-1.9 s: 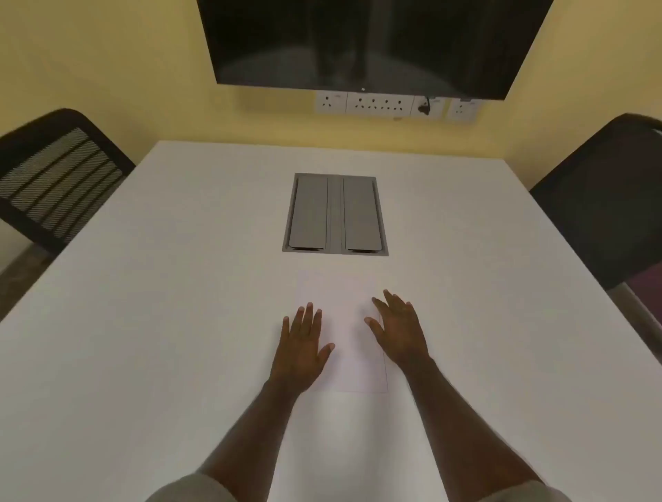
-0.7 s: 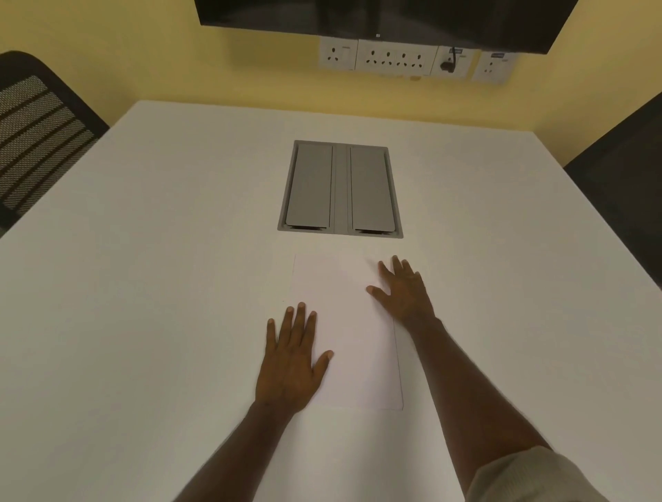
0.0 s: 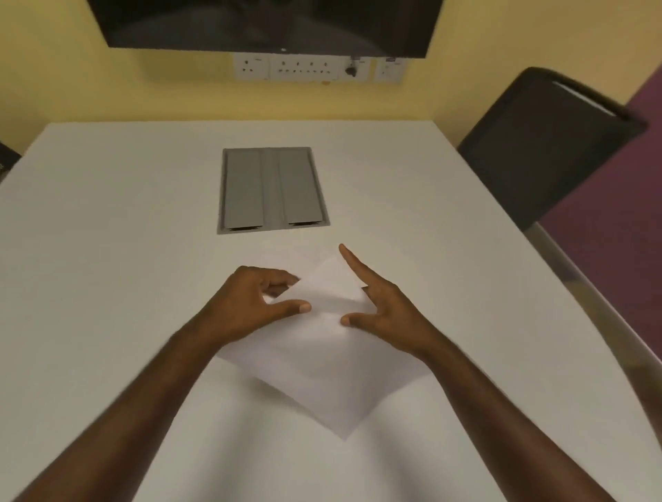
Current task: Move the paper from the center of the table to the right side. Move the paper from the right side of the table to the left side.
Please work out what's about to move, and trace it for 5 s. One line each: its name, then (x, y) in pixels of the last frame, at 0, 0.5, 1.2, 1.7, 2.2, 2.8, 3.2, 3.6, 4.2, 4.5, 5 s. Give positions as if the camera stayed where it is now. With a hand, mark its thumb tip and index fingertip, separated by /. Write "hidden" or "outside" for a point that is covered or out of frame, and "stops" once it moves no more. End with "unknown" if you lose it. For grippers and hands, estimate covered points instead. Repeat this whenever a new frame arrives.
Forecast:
white paper sheet: (326, 347) (494, 477) outside (567, 499) hidden hidden hidden hidden hidden hidden hidden
white paper sheet: hidden (289, 308) (289, 308) (289, 308) (289, 308) (288, 303) (265, 289) (69, 359) outside outside outside
left hand: (313, 301)/(308, 288) (435, 407)/(424, 422) (483, 446)/(481, 460) (369, 381)/(370, 384) (288, 314)/(261, 282) (286, 312)/(258, 279) (250, 301)/(216, 277) (44, 437)/(132, 386) outside outside outside
right hand: (340, 317)/(342, 248) (567, 478)/(565, 418) outside/(610, 487) (544, 442)/(563, 416) (315, 292)/(319, 275) (293, 266)/(293, 247) (241, 241)/(240, 223) outside outside outside outside

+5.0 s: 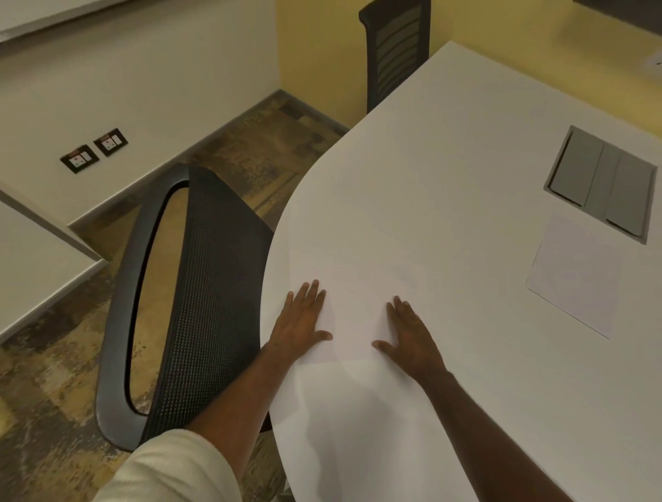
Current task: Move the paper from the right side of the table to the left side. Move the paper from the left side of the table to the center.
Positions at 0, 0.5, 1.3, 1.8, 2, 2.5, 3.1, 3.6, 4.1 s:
left hand: (331, 331)/(321, 287) (336, 274)/(314, 226) unknown
right hand: (375, 338)/(393, 302) (414, 275)/(436, 237) unknown

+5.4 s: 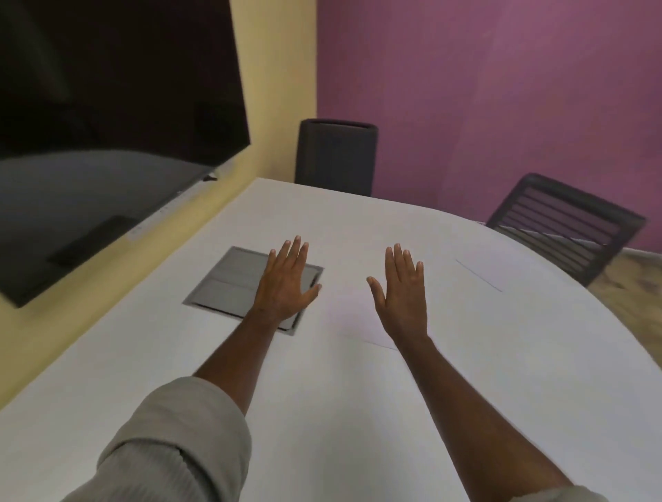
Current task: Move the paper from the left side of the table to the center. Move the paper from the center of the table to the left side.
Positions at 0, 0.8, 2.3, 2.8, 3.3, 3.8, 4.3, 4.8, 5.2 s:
white paper sheet: (367, 319) (367, 319) (159, 435) (111, 469) (111, 469) (111, 469) hidden hidden hidden
left hand: (318, 286)/(303, 249) (353, 308)/(346, 291) (154, 485)/(124, 454) (141, 497)/(109, 466) outside/(97, 476) (96, 341)/(67, 317) (167, 239)/(139, 195) (360, 250)/(338, 182) outside
right hand: (373, 276)/(390, 252) (402, 308)/(415, 301) (213, 391)/(209, 375) (173, 434)/(174, 396) (164, 434)/(166, 398) (142, 325)/(163, 285) (209, 226)/(236, 180) (443, 272)/(494, 209) unknown

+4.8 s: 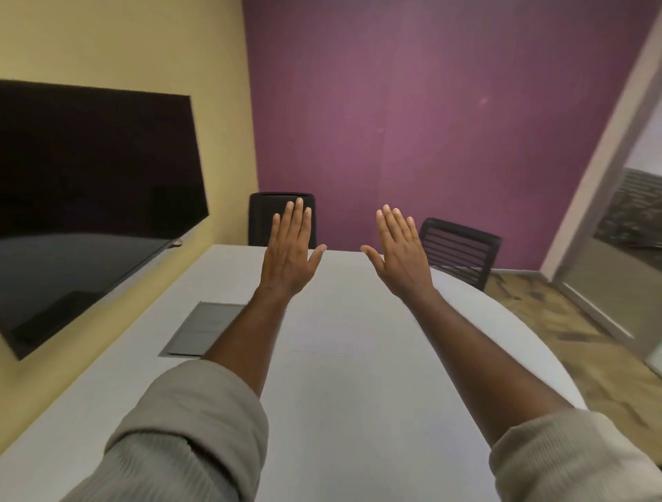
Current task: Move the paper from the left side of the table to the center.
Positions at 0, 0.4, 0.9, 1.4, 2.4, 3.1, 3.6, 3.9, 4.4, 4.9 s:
left hand: (321, 244)/(304, 211) (537, 265)/(516, 218) outside outside outside outside (620, 168)/(604, 153) (565, 164)/(552, 150) (491, 156)/(480, 145) (438, 154)/(428, 146)
right hand: (364, 246)/(382, 215) (628, 279)/outside outside outside outside outside (637, 168)/(641, 154) (580, 163)/(582, 151) (504, 153)/(504, 144) (446, 155)/(442, 148)

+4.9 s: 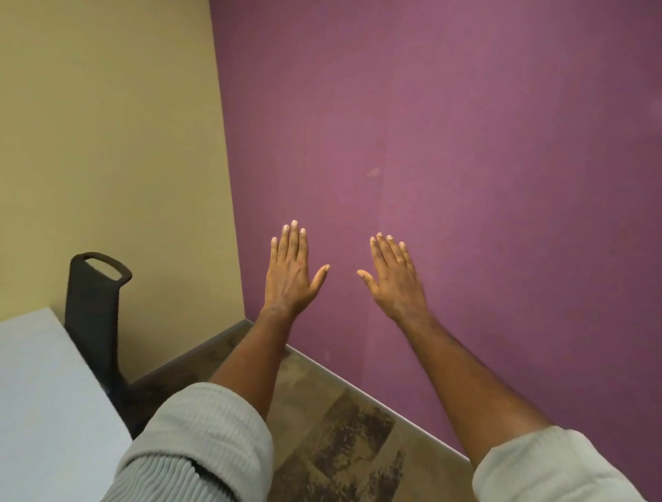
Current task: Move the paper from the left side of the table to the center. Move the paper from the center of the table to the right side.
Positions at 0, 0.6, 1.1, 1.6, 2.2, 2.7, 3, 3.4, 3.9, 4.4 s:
left hand: (326, 264)/(300, 231) (212, 236)/(185, 222) (103, 235)/(67, 224) outside outside outside outside outside outside outside
right hand: (362, 270)/(376, 244) (249, 223)/(258, 206) (142, 217)/(146, 203) (26, 237)/(14, 224) outside outside outside outside outside outside

